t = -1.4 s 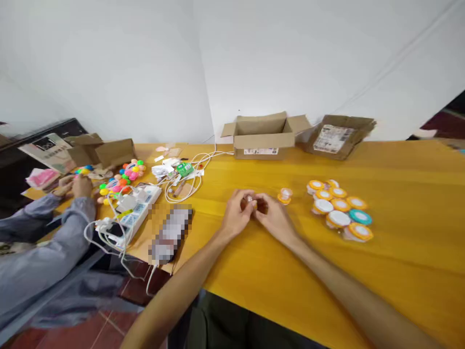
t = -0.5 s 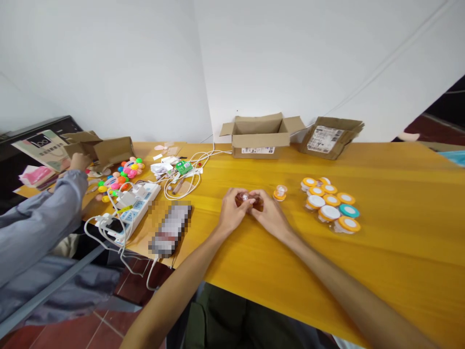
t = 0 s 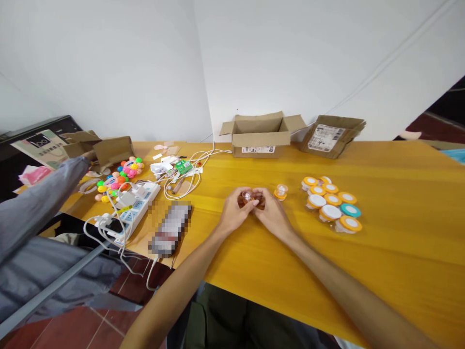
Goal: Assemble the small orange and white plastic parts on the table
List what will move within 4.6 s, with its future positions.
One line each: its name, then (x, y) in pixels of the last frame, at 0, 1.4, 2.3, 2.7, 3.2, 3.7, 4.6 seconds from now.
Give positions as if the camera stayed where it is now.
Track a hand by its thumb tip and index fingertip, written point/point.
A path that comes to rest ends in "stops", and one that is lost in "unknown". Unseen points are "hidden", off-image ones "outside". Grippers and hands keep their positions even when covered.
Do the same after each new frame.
clear plastic cap: (248, 196) (248, 195) (237, 184) (230, 177) (228, 170) stops
orange plastic disc: hidden (248, 200) (250, 201) (250, 202) (249, 200) (258, 198) (259, 199)
left hand: (257, 201)/(253, 192) (255, 201)/(251, 194) (240, 185)/(235, 182) (229, 178)/(229, 173) (228, 177)/(221, 166) (259, 195)/(259, 197) (258, 194)/(260, 198)

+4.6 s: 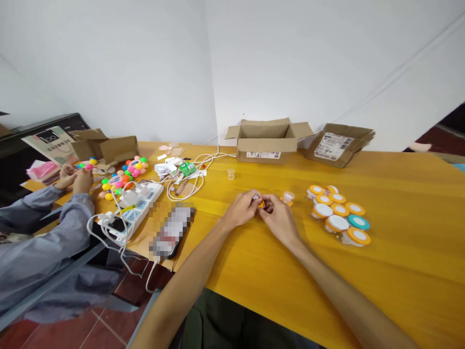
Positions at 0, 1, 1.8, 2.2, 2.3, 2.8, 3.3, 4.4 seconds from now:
left hand: (260, 199)/(262, 204) (260, 201)/(266, 203) (250, 184)/(254, 182) (258, 183)/(255, 182) (259, 184)/(256, 183) (257, 185)/(256, 181) (257, 186)/(255, 182) (248, 185)/(253, 182)
right hand: (257, 207)/(255, 201) (259, 208)/(257, 202) (248, 209)/(252, 202) (262, 185)/(256, 186) (260, 180)/(254, 189) (255, 180)/(254, 195) (256, 180)/(255, 194) (259, 179)/(254, 194)

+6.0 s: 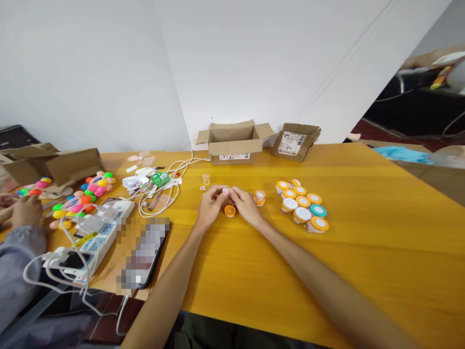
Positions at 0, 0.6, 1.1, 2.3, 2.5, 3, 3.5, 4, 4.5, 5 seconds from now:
orange plastic disc: (230, 210) (230, 210) (230, 210) (230, 210) (230, 210) (230, 210) (228, 211) (227, 207) (228, 200) (227, 200)
small white plastic block: (225, 191) (225, 191) (216, 187) hidden hidden (209, 187) stops
small white plastic block: (227, 191) (227, 191) (229, 187) (222, 196) (221, 194) (218, 199) (208, 196) (204, 195) stops
left hand: (230, 192)/(229, 189) (230, 191)/(230, 189) (218, 186)/(219, 185) (214, 196)/(218, 193) (220, 191)/(224, 191) (220, 196)/(226, 197) (204, 193)/(211, 187) (204, 193)/(205, 187) (232, 204)/(231, 194) (228, 202)/(232, 198)
right hand: (225, 188)/(229, 201) (227, 188)/(227, 201) (230, 186)/(230, 200) (223, 197)/(222, 198) (223, 197)/(222, 199) (225, 196)/(222, 199) (218, 224)/(221, 207) (224, 214)/(220, 205) (230, 206)/(223, 196) (230, 206)/(224, 192)

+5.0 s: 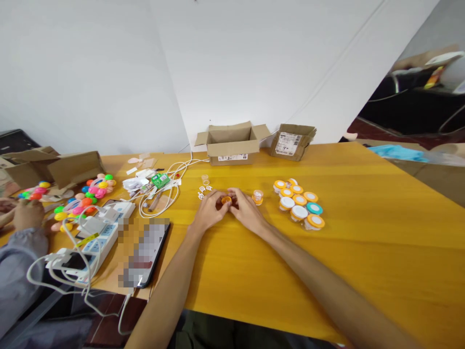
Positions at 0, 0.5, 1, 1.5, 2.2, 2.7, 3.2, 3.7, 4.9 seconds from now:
orange plastic disc: (226, 200) (218, 193) (209, 193) stops
left hand: (227, 202)/(231, 198) (219, 194)/(220, 192) (211, 194)/(211, 192) (221, 197)/(223, 196) (223, 202)/(228, 205) stops

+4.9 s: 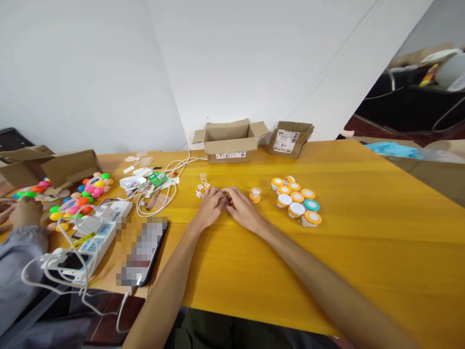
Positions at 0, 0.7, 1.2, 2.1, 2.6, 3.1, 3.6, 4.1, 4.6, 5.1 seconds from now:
right hand: (228, 206)/(217, 195) (226, 203)/(225, 201) (226, 201)/(224, 203) (232, 202)/(225, 207) (231, 203)/(225, 205) (228, 202)/(226, 205) (226, 194)/(224, 197) (222, 191)/(221, 194) (228, 202)/(225, 205) (227, 203)/(222, 203)

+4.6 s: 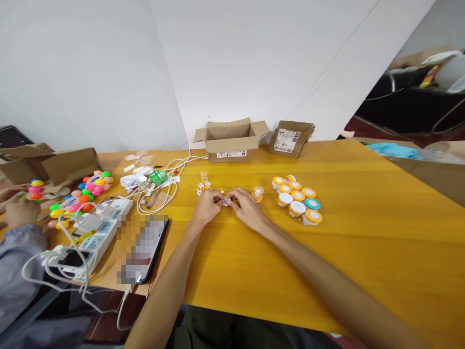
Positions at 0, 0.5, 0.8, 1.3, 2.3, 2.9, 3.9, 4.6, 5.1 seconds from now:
left hand: (221, 201)/(228, 204) (222, 200)/(227, 202) (222, 197)/(225, 199) (218, 196)/(223, 197) (206, 197)/(211, 187) (203, 198)/(211, 186) (215, 195)/(222, 194) (229, 195)/(233, 195) (235, 198)/(234, 198)

